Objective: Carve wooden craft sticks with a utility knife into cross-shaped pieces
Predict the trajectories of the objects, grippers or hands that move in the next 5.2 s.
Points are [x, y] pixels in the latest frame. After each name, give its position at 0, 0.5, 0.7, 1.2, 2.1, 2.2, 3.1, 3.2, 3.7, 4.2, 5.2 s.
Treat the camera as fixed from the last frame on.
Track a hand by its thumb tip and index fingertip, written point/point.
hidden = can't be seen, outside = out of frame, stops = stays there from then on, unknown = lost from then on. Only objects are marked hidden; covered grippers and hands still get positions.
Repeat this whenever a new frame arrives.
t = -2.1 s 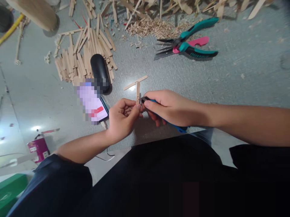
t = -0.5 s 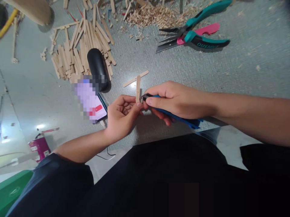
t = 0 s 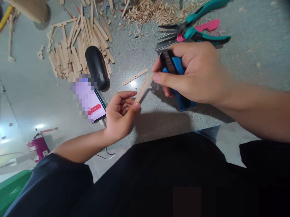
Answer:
wooden craft stick: [143, 90] [145, 108] [147, 109] [148, 104] [149, 103] [149, 103] [149, 102] [148, 102] [135, 89] [137, 90] [138, 88]
blue utility knife: [177, 75] [179, 70] [178, 82] [162, 104] [156, 104] [155, 104] [152, 104] [152, 104] [157, 100] [163, 107] [169, 111]
left hand: [140, 101]/[135, 96] [143, 107]/[145, 97] [152, 127]/[155, 112] [158, 144]/[159, 109] [156, 140]/[160, 109] [157, 140]/[159, 109] [156, 139]/[156, 109] [157, 138]/[157, 110] [144, 106]/[140, 99] [141, 103]/[144, 107] [142, 99]/[141, 105]
right hand: [152, 77]/[155, 74] [159, 71]/[157, 69] [152, 70]/[159, 76] [155, 109]/[164, 111] [158, 108]/[163, 112] [159, 109]/[163, 111] unknown

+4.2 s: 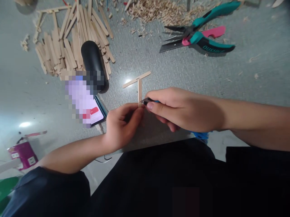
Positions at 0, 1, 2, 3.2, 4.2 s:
blue utility knife: [169, 116] [174, 120] [160, 106] [167, 123] [172, 120]
left hand: [144, 108]/[146, 113] [146, 105]/[143, 111] [144, 110]/[145, 108] [144, 105]/[136, 111] [141, 111]/[141, 110]
right hand: [145, 106]/[159, 115] [142, 105]/[150, 115] [143, 105]/[158, 111] [141, 106]/[150, 117] [146, 104]/[150, 115]

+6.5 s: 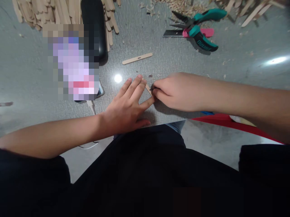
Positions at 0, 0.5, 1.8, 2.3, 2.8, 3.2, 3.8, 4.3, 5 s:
wooden craft stick: [148, 89] [150, 88] [148, 89] [147, 89] [149, 87] [143, 69] [141, 72] [142, 71] [143, 70]
blue utility knife: [154, 89] [155, 88] [152, 89] [169, 95] [196, 104] [172, 99] [171, 101] [173, 99] [167, 96]
left hand: [145, 121]/[155, 96] [146, 120]/[156, 97] [144, 119]/[153, 98] [146, 119]/[152, 98] [144, 111]/[150, 99] [149, 89]/[143, 82] [144, 88]/[144, 93] [151, 84]/[139, 95] [150, 79]/[140, 90]

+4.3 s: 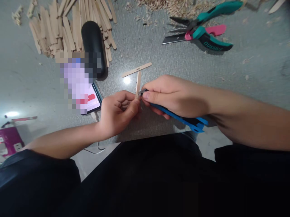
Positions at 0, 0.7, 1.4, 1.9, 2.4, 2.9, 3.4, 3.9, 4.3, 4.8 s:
wooden craft stick: [138, 86] [139, 84] [142, 81] [143, 80] [144, 81] [143, 81] [146, 94] [145, 91] [144, 93] [144, 94]
blue utility knife: [171, 113] [166, 110] [170, 111] [172, 110] [173, 109] [171, 96] [166, 74] [159, 95] [157, 95] [155, 96]
left hand: [147, 99]/[138, 109] [146, 94]/[139, 102] [146, 93]/[139, 99] [145, 91]/[139, 97] [143, 94]/[140, 98] [140, 91]/[136, 97] [137, 102]/[141, 102] [135, 99]/[135, 104] [138, 99]/[136, 105] [138, 99]/[135, 105]
right hand: [138, 98]/[153, 108] [141, 92]/[154, 103] [142, 91]/[147, 104] [144, 91]/[147, 105] [142, 95]/[151, 107] [146, 93]/[156, 103] [155, 83]/[141, 68] [152, 100]/[158, 91] [150, 98]/[155, 91] [147, 100]/[154, 92]

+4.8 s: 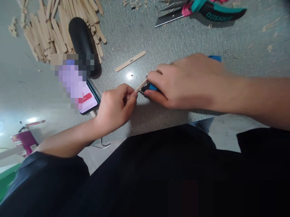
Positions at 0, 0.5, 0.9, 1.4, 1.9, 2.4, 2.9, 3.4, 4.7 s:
wooden craft stick: [140, 87] [139, 87] [139, 86] [140, 87] [141, 86] [140, 87] [141, 87] [140, 88] [145, 95]
blue utility knife: [154, 87] [149, 90] [148, 90] [150, 87] [157, 86] [152, 87] [151, 87] [147, 89] [164, 77]
left hand: [135, 93]/[133, 100] [135, 94]/[131, 101] [134, 95]/[130, 101] [135, 94]/[132, 101] [132, 93]/[131, 100] [135, 93]/[132, 100] [135, 94]/[131, 101] [134, 97]/[131, 103] [137, 104]/[141, 97]
right hand: [144, 93]/[153, 83] [144, 93]/[151, 85] [143, 93]/[148, 85] [144, 92]/[151, 85] [149, 92]/[155, 83] [144, 93]/[157, 83] [143, 93]/[155, 82] [140, 94]/[152, 84] [148, 85]/[165, 84]

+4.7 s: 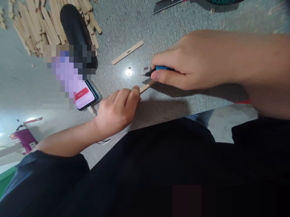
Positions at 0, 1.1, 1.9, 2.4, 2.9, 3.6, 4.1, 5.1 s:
wooden craft stick: [143, 89] [145, 90] [145, 89] [144, 91] [137, 89] [134, 68] [133, 68] [133, 70]
blue utility knife: [162, 69] [161, 88] [150, 89] [171, 87] [177, 37] [165, 94] [164, 96] [170, 92]
left hand: [135, 98]/[139, 91] [158, 129]/[145, 102] [153, 123]/[144, 102] [141, 108]/[141, 104] [120, 99]/[126, 101] [126, 85]/[129, 86] [130, 91]/[130, 89] [133, 87]/[128, 91]
right hand: [146, 78]/[164, 77] [151, 92]/[166, 100] [150, 78]/[169, 91] [154, 89]/[176, 96] [133, 50]/[142, 66] [137, 79]/[132, 87] [134, 79]/[133, 88] [133, 78]/[135, 88]

